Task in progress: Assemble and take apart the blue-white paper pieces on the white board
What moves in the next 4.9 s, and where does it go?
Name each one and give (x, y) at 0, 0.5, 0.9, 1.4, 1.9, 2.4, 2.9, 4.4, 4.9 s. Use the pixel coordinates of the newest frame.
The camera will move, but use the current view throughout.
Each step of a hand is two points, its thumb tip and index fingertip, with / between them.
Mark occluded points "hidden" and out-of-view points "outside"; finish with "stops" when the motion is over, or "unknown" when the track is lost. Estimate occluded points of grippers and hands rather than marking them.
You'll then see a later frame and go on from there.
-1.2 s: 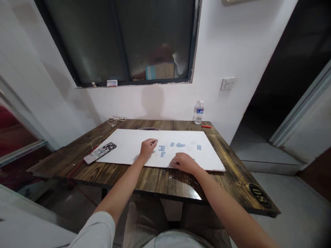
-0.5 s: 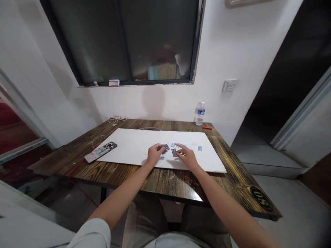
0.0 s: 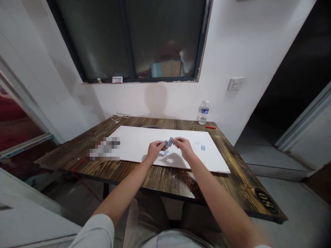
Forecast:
blue-white patterned paper piece: (170, 141) (170, 145) (170, 144) (168, 143) (164, 140) (163, 140) (164, 141) (167, 144) (168, 144)
blue-white patterned paper piece: (203, 147) (203, 147) (203, 147) (203, 147) hidden hidden hidden (169, 145) (169, 145)
right hand: (172, 139)/(173, 142) (171, 142)/(173, 145) (170, 142)/(173, 145) (174, 139)/(174, 141) (202, 149)/(203, 148) unknown

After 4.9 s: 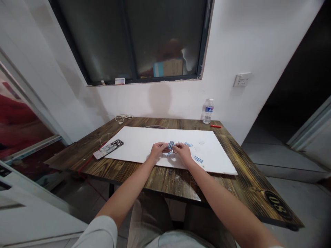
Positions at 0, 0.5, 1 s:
right hand: (172, 146)/(172, 147) (172, 146)/(172, 148) (170, 150)/(171, 140)

